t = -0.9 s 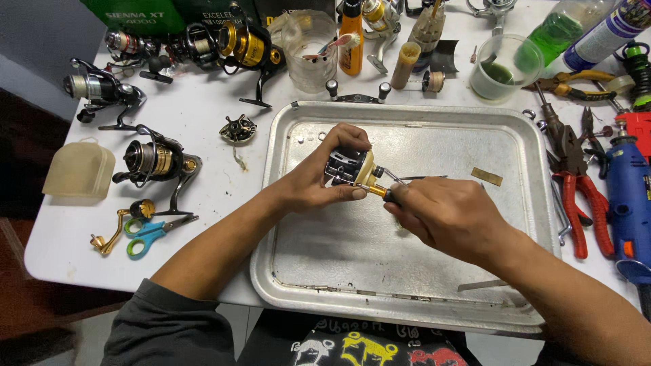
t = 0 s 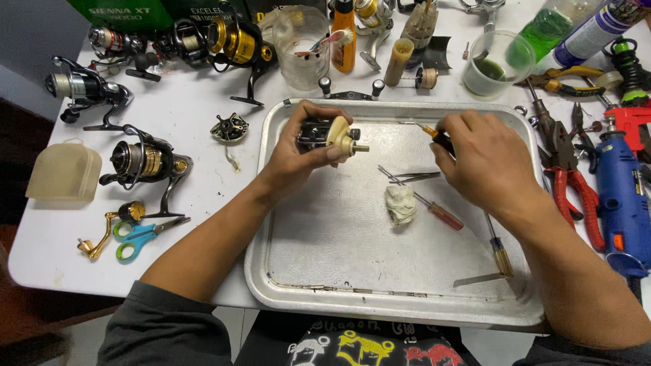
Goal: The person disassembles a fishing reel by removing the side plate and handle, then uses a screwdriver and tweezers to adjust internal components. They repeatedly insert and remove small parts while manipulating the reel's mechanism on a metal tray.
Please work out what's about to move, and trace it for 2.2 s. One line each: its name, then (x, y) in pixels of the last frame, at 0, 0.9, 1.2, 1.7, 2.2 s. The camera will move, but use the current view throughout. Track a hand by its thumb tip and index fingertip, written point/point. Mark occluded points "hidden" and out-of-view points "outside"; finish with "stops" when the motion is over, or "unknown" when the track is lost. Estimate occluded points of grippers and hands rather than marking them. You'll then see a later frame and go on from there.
black and cream baitcasting reel: (328, 136) (326, 150) stops
small black and gold screwdriver: (437, 136) (436, 159) stops
long red-handled screwdriver: (423, 200) (442, 135) (412, 181) (415, 183) (419, 178)
left hand: (338, 151)/(334, 118) (338, 172)/(343, 130) (343, 177)/(344, 133) (347, 178)/(348, 135) (350, 173)/(346, 134)
right hand: (433, 148)/(449, 134) (453, 150)/(451, 148) (432, 189)/(416, 195) (433, 189)/(414, 197) (433, 190)/(418, 178)

